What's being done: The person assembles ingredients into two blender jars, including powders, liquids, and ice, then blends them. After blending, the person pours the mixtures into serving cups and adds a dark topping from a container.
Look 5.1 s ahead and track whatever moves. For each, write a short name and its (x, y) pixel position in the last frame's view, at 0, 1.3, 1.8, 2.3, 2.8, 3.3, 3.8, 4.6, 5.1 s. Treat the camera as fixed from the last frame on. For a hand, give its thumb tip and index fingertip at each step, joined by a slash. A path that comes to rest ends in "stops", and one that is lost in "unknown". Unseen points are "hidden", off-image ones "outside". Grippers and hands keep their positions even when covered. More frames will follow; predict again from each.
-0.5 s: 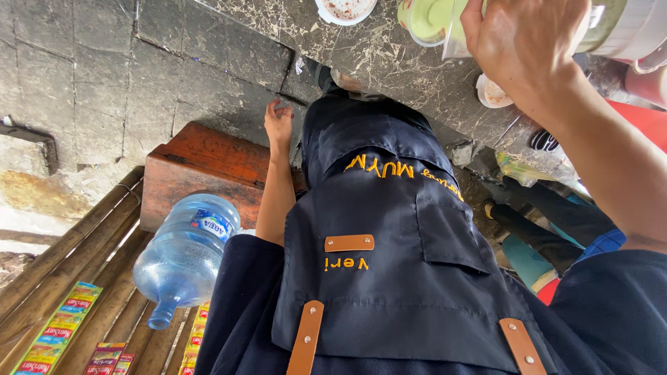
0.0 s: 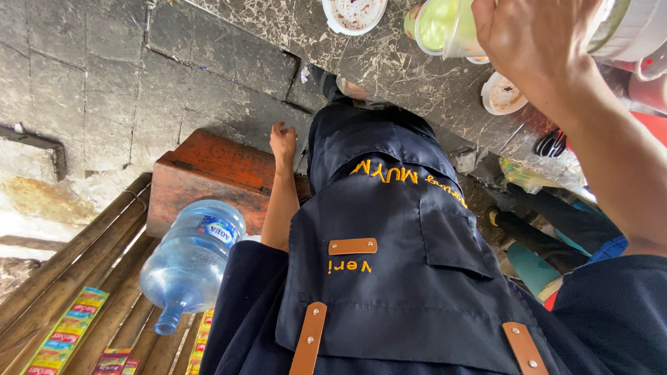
clear blender jar with green mixture: hidden outside outside outside outside outside (638, 90) (552, 44) (551, 56)
red pitcher with pale lid: (648, 127) (648, 127) (628, 142) (647, 154) (624, 148) (621, 134) stops
left hand: (293, 125)/(285, 120) (554, 174)/(560, 154) (595, 165)/(586, 154) (609, 163)/(598, 154) (585, 168)/(581, 149) (403, 140)/(398, 135) (357, 133)/(354, 131) (304, 101)/(302, 100) (300, 127)/(298, 127)

